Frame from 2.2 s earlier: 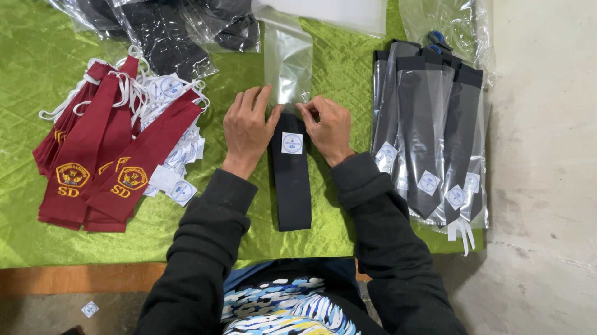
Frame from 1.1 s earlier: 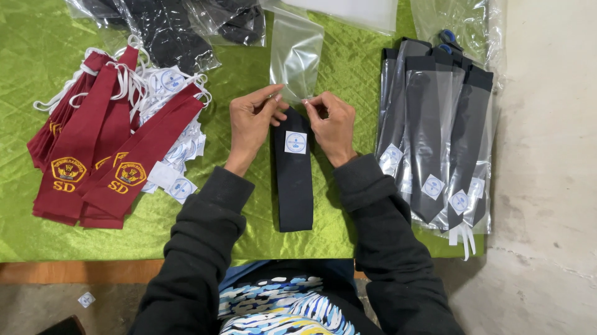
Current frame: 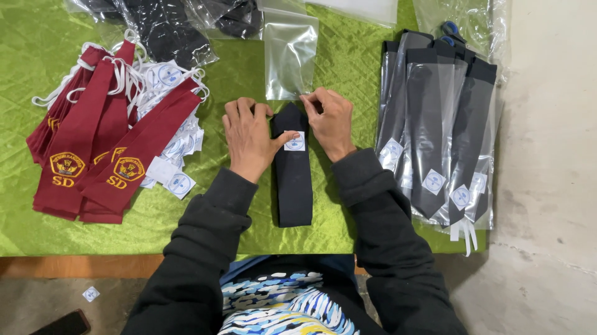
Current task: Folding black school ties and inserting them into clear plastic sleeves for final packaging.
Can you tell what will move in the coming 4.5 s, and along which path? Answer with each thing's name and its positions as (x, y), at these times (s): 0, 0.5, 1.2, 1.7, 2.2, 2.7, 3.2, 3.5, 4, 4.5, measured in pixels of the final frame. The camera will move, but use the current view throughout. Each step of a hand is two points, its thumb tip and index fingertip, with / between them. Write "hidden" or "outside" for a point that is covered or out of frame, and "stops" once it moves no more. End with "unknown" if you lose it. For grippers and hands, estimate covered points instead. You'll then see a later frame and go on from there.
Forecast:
black tie with white label: (293, 166) (295, 167) (292, 164) (292, 163) (292, 160) (291, 159) (292, 157) (292, 156) (292, 152) (296, 149)
left hand: (292, 135)/(266, 118) (298, 135)/(275, 140) (296, 129)/(276, 111) (298, 127)/(282, 105) (293, 126)/(267, 99) (292, 123)/(263, 78) (294, 122)/(279, 81) (295, 121)/(280, 83) (292, 119)/(279, 86) (281, 105)/(276, 87)
right hand: (303, 97)/(308, 105) (302, 98)/(309, 106) (306, 100)/(312, 102) (304, 98)/(310, 104) (304, 101)/(310, 107) (304, 104)/(306, 108) (307, 107)/(308, 104) (306, 105)/(306, 106) (307, 104)/(315, 92) (305, 112)/(321, 111)

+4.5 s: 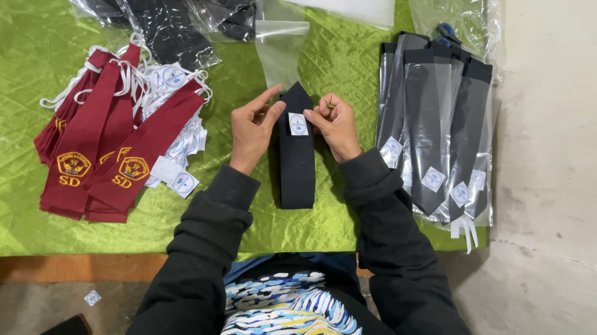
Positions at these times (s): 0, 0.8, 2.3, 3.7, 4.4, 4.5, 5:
clear plastic sleeve: (280, 52) (276, 56) (275, 54) (267, 71) stops
left hand: (282, 104)/(277, 87) (273, 94)/(268, 84) (281, 100)/(280, 92) (287, 112)/(244, 73) (279, 101)/(253, 73) (280, 101)/(263, 78) (278, 103)/(257, 72)
right hand: (305, 111)/(321, 111) (290, 122)/(296, 113) (303, 109)/(310, 105) (297, 116)/(313, 85) (298, 158)/(294, 141) (296, 158)/(293, 140) (301, 162)/(309, 141)

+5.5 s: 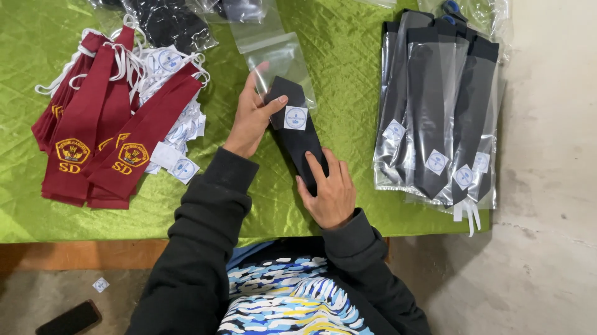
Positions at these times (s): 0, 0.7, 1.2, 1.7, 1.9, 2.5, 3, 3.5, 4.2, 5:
black tie with white label: (299, 136) (298, 139) (296, 138) (298, 137) (297, 139) (298, 142) (301, 169) (301, 162) (292, 144) (289, 146)
clear plastic sleeve: (274, 58) (272, 67) (273, 69) (275, 70) (275, 70) (269, 77) (273, 105) (288, 131) (290, 145) (288, 153)
left hand: (287, 96)/(270, 62) (282, 106)/(269, 74) (283, 101)/(275, 73) (284, 101)/(276, 74) (287, 102)/(278, 76) (286, 116)/(275, 92) (290, 156)/(277, 128) (299, 189)/(284, 159) (297, 212)/(286, 182) (298, 204)/(306, 204)
right hand: (301, 174)/(308, 154) (288, 181)/(304, 151) (291, 166)/(307, 136) (296, 158)/(308, 134) (301, 154)/(310, 133) (303, 188)/(313, 162) (319, 223)/(323, 206) (324, 222)/(337, 199) (331, 222)/(326, 206) (309, 201)/(322, 170)

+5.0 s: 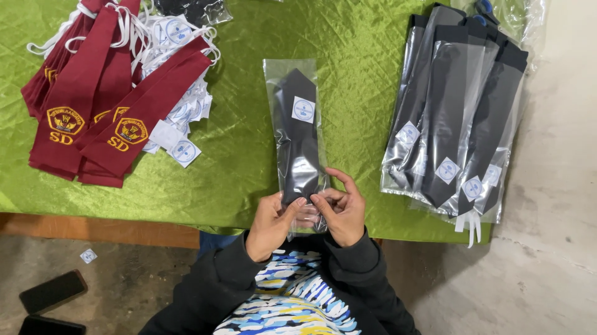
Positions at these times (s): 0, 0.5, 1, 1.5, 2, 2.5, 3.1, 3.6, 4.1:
black tie with white label: (298, 138) (304, 142) (306, 144) (298, 183) (283, 208) (315, 151) (299, 106) (307, 113) (309, 90)
clear plastic sleeve: (297, 145) (302, 153) (305, 160) (310, 191) (296, 217) (338, 128) (301, 90) (308, 99) (309, 89)
left hand: (302, 200)/(310, 201) (301, 200)/(308, 208) (303, 210)/(312, 217) (312, 205)/(335, 171) (300, 237)/(322, 194) (322, 153)/(309, 146) (301, 84)/(302, 62) (301, 75)/(278, 96) (312, 101)/(311, 61)
right hand: (313, 197)/(330, 167) (313, 198)/(331, 161) (306, 195)/(310, 171) (338, 206)/(317, 196) (372, 134)/(350, 121) (376, 117)/(359, 105) (319, 103)/(318, 92) (322, 99)/(320, 114) (319, 104)/(323, 82)

